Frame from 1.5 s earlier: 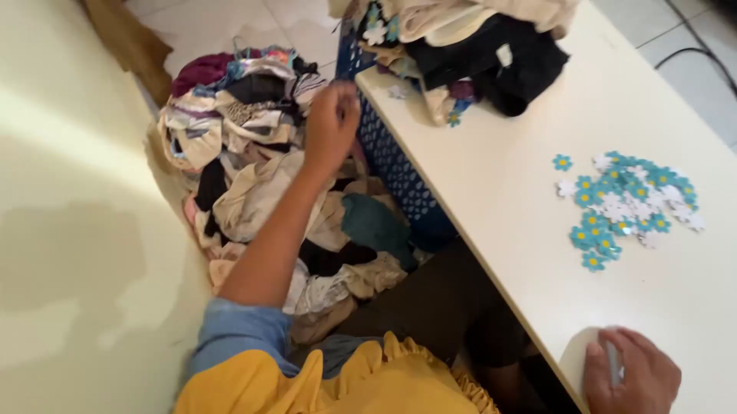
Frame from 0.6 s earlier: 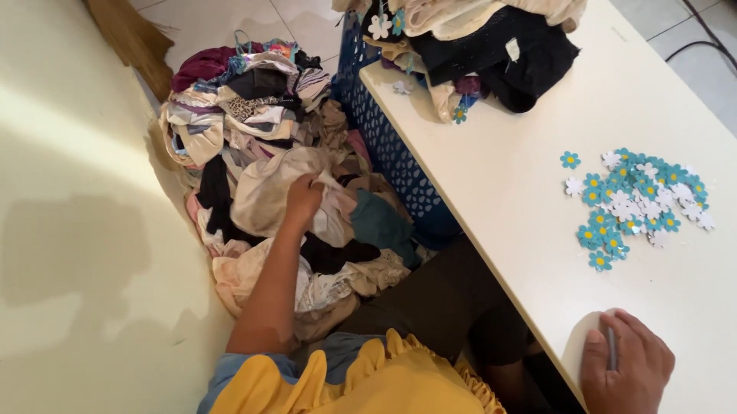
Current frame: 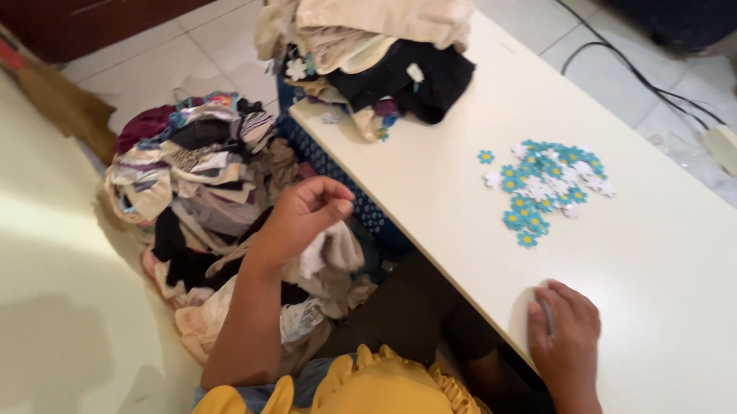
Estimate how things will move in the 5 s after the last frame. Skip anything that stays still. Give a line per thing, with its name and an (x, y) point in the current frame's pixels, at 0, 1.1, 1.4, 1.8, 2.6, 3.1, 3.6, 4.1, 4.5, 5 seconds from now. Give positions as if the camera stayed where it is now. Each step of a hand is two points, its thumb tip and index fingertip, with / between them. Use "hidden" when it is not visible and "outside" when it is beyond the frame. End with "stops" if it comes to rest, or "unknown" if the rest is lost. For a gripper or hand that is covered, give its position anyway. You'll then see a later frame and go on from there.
cream lace-trimmed briefs: (328, 253) (709, 409) outside outside outside outside outside outside outside outside
left hand: (350, 204)/(351, 204) outside/(566, 393) outside (583, 375)/(596, 346) outside (566, 342)/(574, 336) (603, 296)/(624, 301) outside (622, 393)/(611, 372) (604, 374)/(614, 369)
right hand: (536, 305)/(539, 291) outside outside outside/(697, 403) outside outside (682, 408)/(715, 394) (726, 393)/(736, 397) outside outside

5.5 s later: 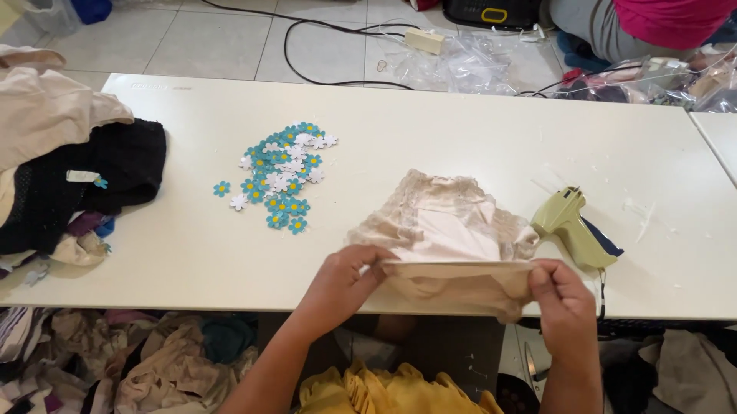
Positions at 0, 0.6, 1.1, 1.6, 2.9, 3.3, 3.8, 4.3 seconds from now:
olive green tagging gun: (573, 227) (573, 227) (573, 227) (560, 216) (435, 304) (435, 298) (428, 291) (408, 287)
left hand: (390, 266)/(396, 261) (413, 282)/(422, 290) (389, 267)/(399, 271) (383, 260)/(384, 278) (391, 270)/(388, 258) (377, 265)/(382, 251) (379, 268)/(381, 266) (368, 272)/(366, 259)
right hand: (537, 272)/(524, 273) (433, 290)/(431, 271) (562, 310)/(558, 307) (557, 232)/(586, 215) (446, 323)/(418, 293) (430, 316)/(434, 283) (423, 306)/(435, 270) (418, 284)/(425, 253)

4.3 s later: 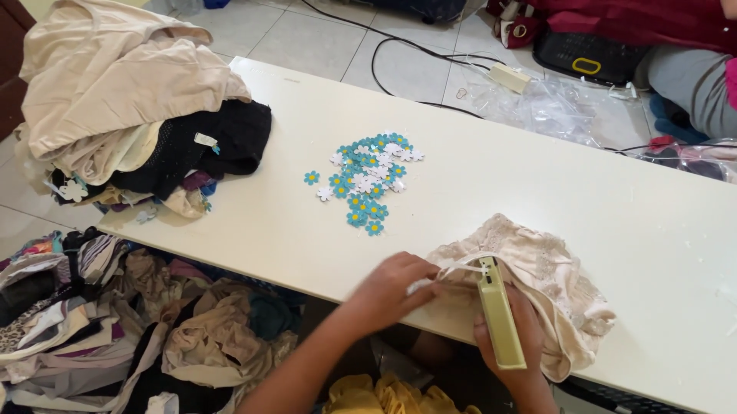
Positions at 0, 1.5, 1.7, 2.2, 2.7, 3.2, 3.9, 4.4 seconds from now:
cream lace-trimmed briefs: (536, 282) (542, 270) (547, 273) (550, 269) (550, 274) (545, 275) (535, 280) (536, 280)
olive green tagging gun: (499, 316) (529, 296) (523, 290) (510, 278) (506, 276) (502, 279) (498, 285) (512, 293)
small flower-shaped tag: hidden (472, 225) (463, 226) (459, 224) (453, 234) hidden hidden hidden
left hand: (439, 291)/(437, 278) (465, 221)/(478, 215) (465, 224)/(464, 224) (460, 227)/(459, 224) (455, 234)/(457, 229) (471, 250)/(465, 225) (457, 243)/(459, 234) (460, 248)/(463, 239)
right hand: (484, 316)/(499, 287) (508, 307)/(491, 275) (505, 302)/(489, 270) (496, 289)/(477, 264) (491, 288)/(474, 264) (481, 287)/(487, 268) (477, 291)/(474, 268) (486, 293)/(471, 303)

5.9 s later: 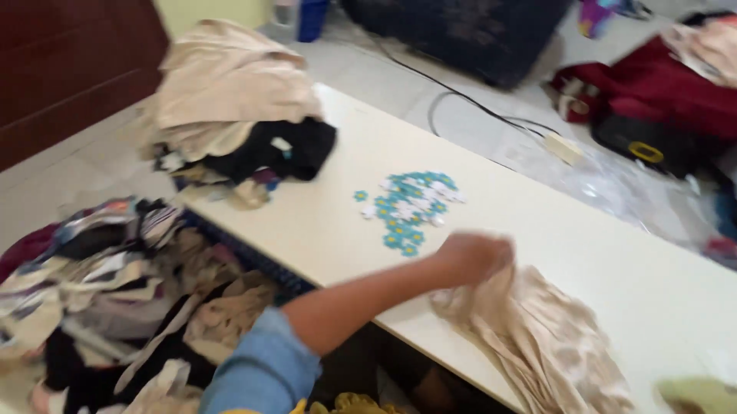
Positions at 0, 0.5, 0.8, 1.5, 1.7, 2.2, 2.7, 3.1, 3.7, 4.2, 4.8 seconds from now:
cream lace-trimmed briefs: (541, 339) (251, 66) (244, 128) stops
pink and beige lace panties: (228, 320) (228, 320) (228, 320) (238, 327) (237, 327) (237, 327) (304, 312) (433, 340) (510, 367) (519, 362) (515, 333)
left hand: (503, 254)/(497, 251) (187, 61)/(180, 61) (159, 183)/(160, 173) (238, 334)/(226, 316) (251, 344)/(256, 323) (254, 333)/(257, 324) (313, 293)/(315, 296) (418, 307)/(419, 297) (426, 307)/(435, 308) (452, 275)/(460, 273) (435, 281)/(444, 272)

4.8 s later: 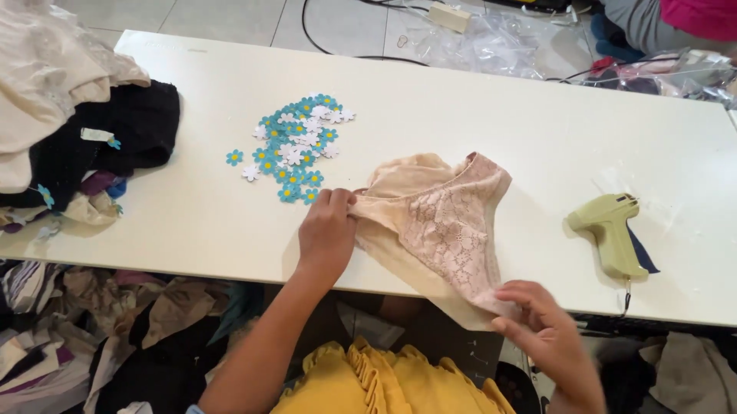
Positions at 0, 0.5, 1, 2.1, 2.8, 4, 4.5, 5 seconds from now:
pink and beige lace panties: (438, 230) (431, 217) (417, 235) (506, 260) (493, 258) (491, 261) (498, 264) (488, 261)
left hand: (346, 214)/(351, 202) (443, 310)/(434, 272) (399, 303)/(401, 286) (486, 285)/(466, 261) (439, 223)/(441, 226) (412, 222)/(416, 237) (416, 226)/(418, 237) (419, 223)/(416, 232)
right hand: (502, 320)/(502, 295) (450, 321)/(436, 270) (487, 263)/(485, 248) (551, 212)/(559, 217) (550, 213)/(558, 219) (467, 238)/(471, 233) (435, 233)/(438, 231) (620, 270)/(623, 281)

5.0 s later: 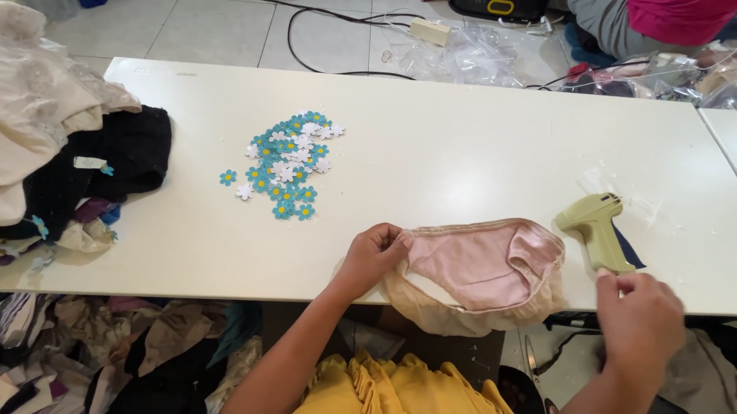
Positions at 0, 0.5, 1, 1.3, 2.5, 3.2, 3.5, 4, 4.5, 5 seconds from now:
pink and beige lace panties: (478, 274) (479, 275) (459, 276) (480, 278) (492, 286) (493, 286) (489, 286) (462, 289) (460, 281) (459, 280)
olive green tagging gun: (599, 230) (596, 215) (541, 271) (472, 283) (448, 283) (448, 278) (450, 273) (445, 295) (440, 278) (431, 280)
left hand: (409, 239)/(407, 248) (406, 238)/(408, 246) (405, 239)/(402, 243) (401, 240)/(401, 245) (403, 248)/(404, 236) (408, 251)/(406, 238) (405, 251)/(405, 249) (402, 267)/(408, 252) (329, 228)/(331, 222) (297, 198)/(302, 200)
right hand: (606, 274)/(611, 284) (580, 227)/(622, 220) (552, 287)/(527, 252) (473, 292)/(445, 267) (447, 285)/(421, 273) (443, 285)/(417, 277) (437, 291)/(439, 278) (422, 293)/(436, 259) (434, 274)/(448, 247) (427, 276)/(434, 247)

